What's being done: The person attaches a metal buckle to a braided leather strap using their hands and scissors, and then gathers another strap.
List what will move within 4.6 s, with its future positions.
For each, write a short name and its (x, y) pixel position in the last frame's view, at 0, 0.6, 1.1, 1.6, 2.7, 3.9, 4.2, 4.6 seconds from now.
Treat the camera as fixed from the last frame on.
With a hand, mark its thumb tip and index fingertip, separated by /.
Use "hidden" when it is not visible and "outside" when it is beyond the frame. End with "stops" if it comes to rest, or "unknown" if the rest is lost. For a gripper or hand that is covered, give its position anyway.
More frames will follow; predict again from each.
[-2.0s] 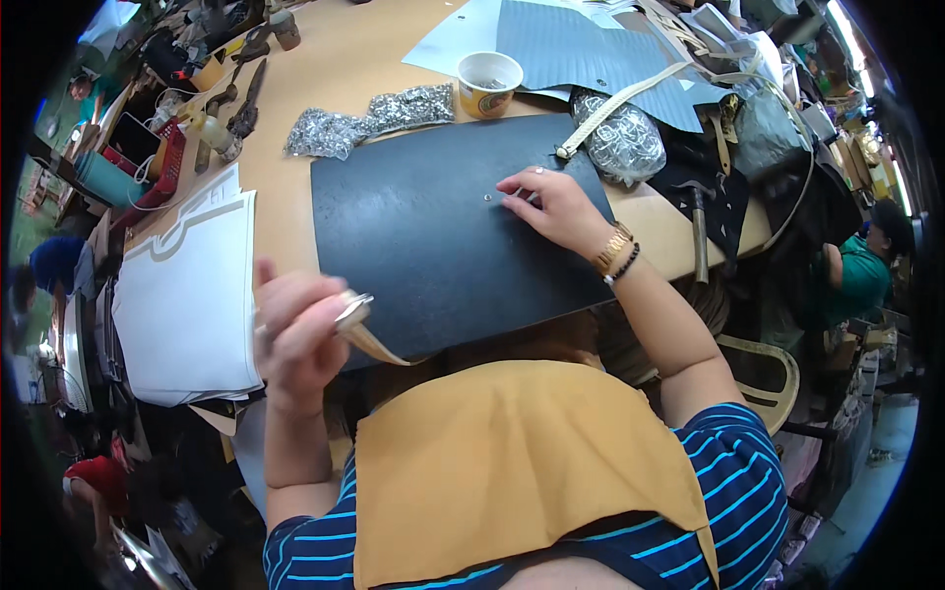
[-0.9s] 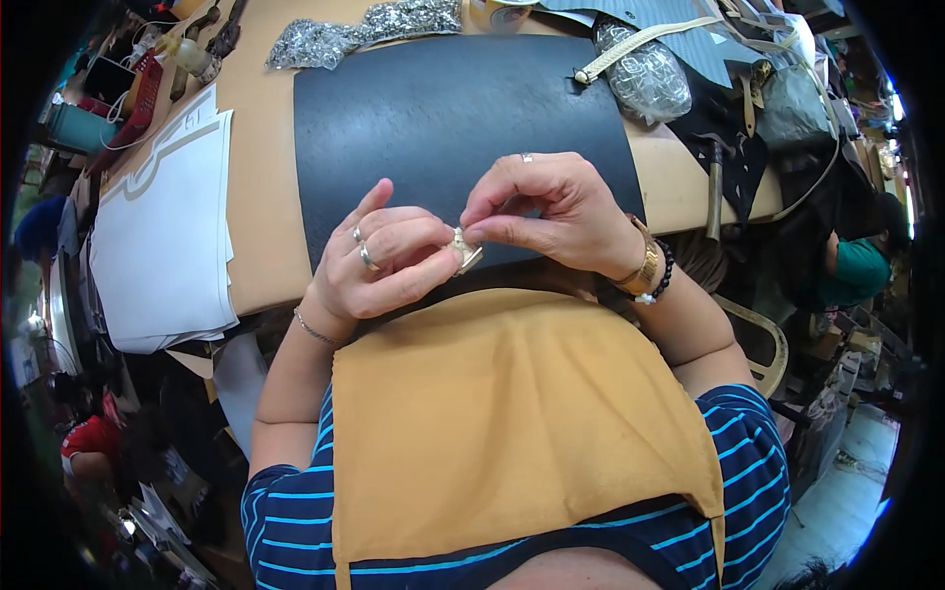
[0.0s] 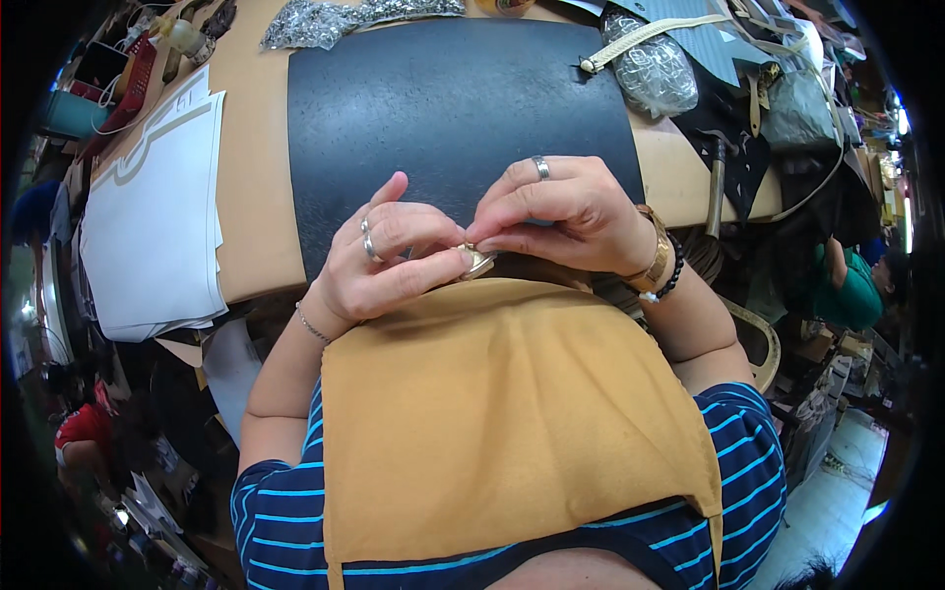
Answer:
beige braided strap with metal buckle: (474, 263) (472, 272) (472, 243) (466, 233) (461, 214) (508, 75) (516, 71) (496, 161)
beige braided strap with metal buckle: (657, 25) (657, 25) (657, 25) (657, 25) (657, 25) (694, 24) (695, 23) (681, 41)
left hand: (444, 264)/(467, 261) (458, 251)/(457, 255) (448, 236)/(445, 230) (477, 261)/(468, 187) (465, 186)/(463, 147) (187, 138)/(189, 125) (333, 106)/(352, 82) (393, 79)/(403, 52)
right hand: (489, 247)/(483, 235) (492, 264)/(479, 238) (477, 243)/(471, 204) (467, 237)/(464, 204) (474, 170)/(463, 152) (638, 53)/(628, 40) (629, 30)/(626, 19) (470, 73)/(469, 50)

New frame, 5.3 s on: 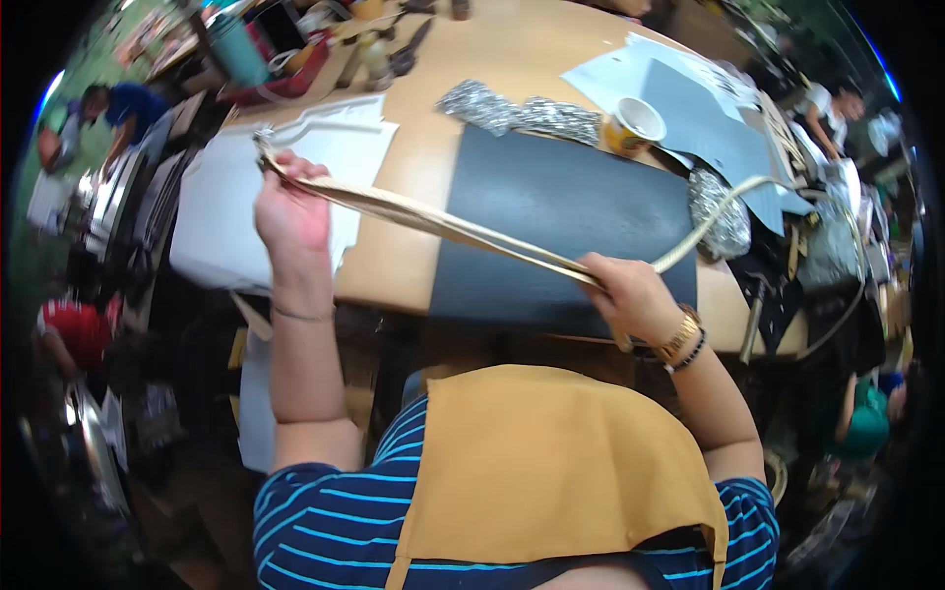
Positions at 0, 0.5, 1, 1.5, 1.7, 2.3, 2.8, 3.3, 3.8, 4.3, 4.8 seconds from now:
beige braided strap with metal buckle: (458, 236) (335, 352) (293, 408) (281, 416) (287, 406) (282, 374) (294, 358) (311, 333) (394, 354) (364, 381) (261, 356)
beige braided strap with metal buckle: (472, 227) (306, 354) (274, 411) (267, 418) (273, 408) (268, 377) (280, 360) (286, 329) (356, 338) (314, 383) (243, 359)
left hand: (269, 163)/(277, 163) (108, 349)/(107, 348) (100, 458)/(103, 461) (138, 508)/(139, 513) (152, 501)/(154, 499) (162, 435)/(166, 451) (175, 478)/(181, 479) (109, 430)/(113, 426) (181, 480)/(186, 485) (211, 519)/(219, 521) (331, 414)/(280, 387)
right hand: (590, 284)/(585, 272) (655, 314)/(655, 306) (471, 364)/(477, 348) (328, 352)/(317, 335) (331, 344)/(319, 328) (375, 361)/(365, 338) (382, 341)/(374, 321) (508, 248)/(509, 224) (585, 163)/(574, 147) (328, 311)/(319, 292) (240, 287)/(273, 259)

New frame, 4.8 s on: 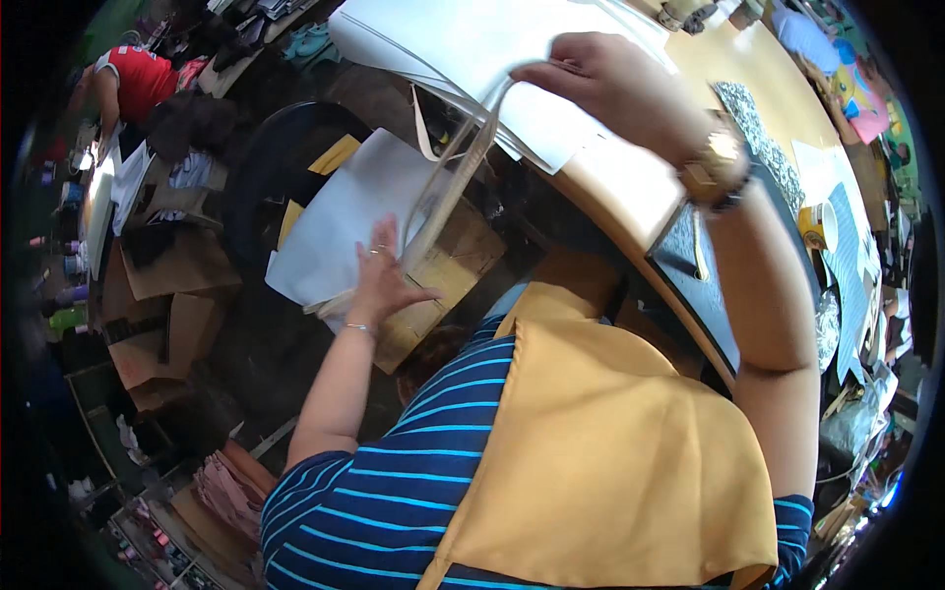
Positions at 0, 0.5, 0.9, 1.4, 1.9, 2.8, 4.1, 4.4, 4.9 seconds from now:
beige braided strap with metal buckle: (462, 177) (478, 252) (605, 210) (526, 294) (498, 261) (460, 294) (479, 246) (468, 271) (442, 260)
beige braided strap with metal buckle: (443, 165) (478, 244) (610, 203) (527, 290) (498, 253) (460, 288) (480, 241) (483, 265) (443, 253)
left hand: (415, 276)/(378, 217) (251, 293)/(250, 287) (152, 193)/(149, 179) (287, 194)/(288, 192) (335, 195)/(310, 176) (186, 208)/(190, 208) (343, 87)/(341, 78) (395, 104)/(395, 90) (249, 184)/(251, 192)
right hand: (523, 82)/(564, 86) (687, 220)/(695, 212) (796, 302)/(825, 284) (711, 365)/(733, 355) (686, 360)/(709, 347) (682, 353)/(699, 340) (629, 329)/(638, 316) (625, 327)/(630, 311) (615, 325)/(618, 307)

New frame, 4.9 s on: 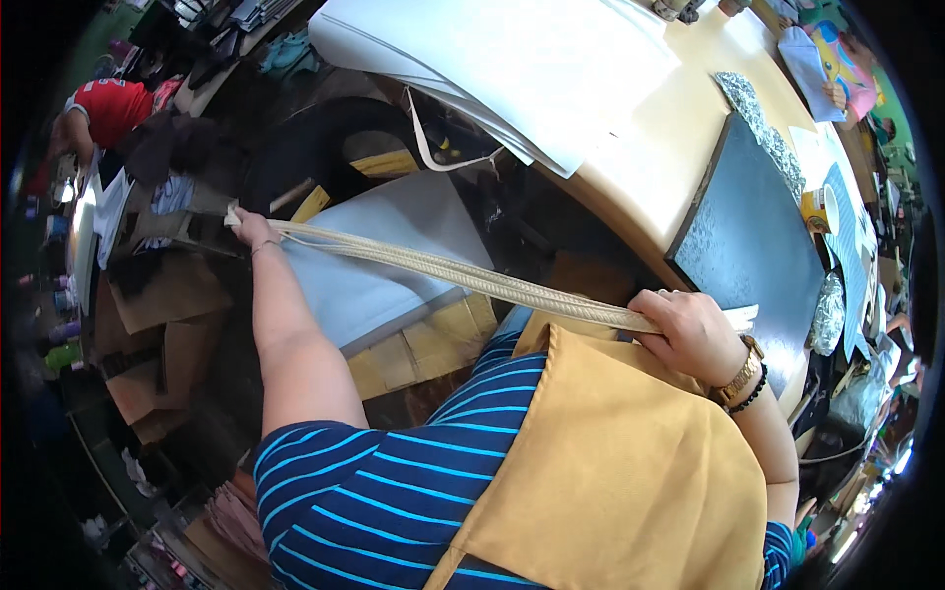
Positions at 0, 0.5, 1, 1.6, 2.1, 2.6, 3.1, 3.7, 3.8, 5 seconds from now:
beige braided strap with metal buckle: (450, 273) (438, 249) (432, 212) (431, 219) (395, 277) (859, 424) (543, 328) (599, 330) (600, 331) (681, 294)
beige braided strap with metal buckle: (450, 265) (442, 230) (441, 197) (440, 205) (394, 271) (848, 416) (546, 317) (603, 317) (604, 318) (683, 283)
small clear plastic bag of metal fittings: hidden hidden hidden hidden hidden hidden (872, 256) (854, 235) (851, 229) (844, 142)
left hand: (236, 205)/(239, 213) (246, 143)/(254, 151) (293, 69)/(266, 106) (257, 98)/(259, 100) (244, 181)/(217, 185) (491, 292)/(490, 279) (494, 272)/(492, 265) (515, 285)/(511, 279) (515, 287)/(510, 280) (529, 310)/(526, 297)
right hand: (642, 331)/(644, 313) (619, 330)/(626, 311) (609, 323)/(616, 301) (576, 305)/(593, 285) (542, 305)/(559, 290) (636, 318)/(638, 286) (754, 325)/(760, 319) (852, 245)/(861, 239) (849, 240)/(859, 234) (803, 170)/(817, 140)

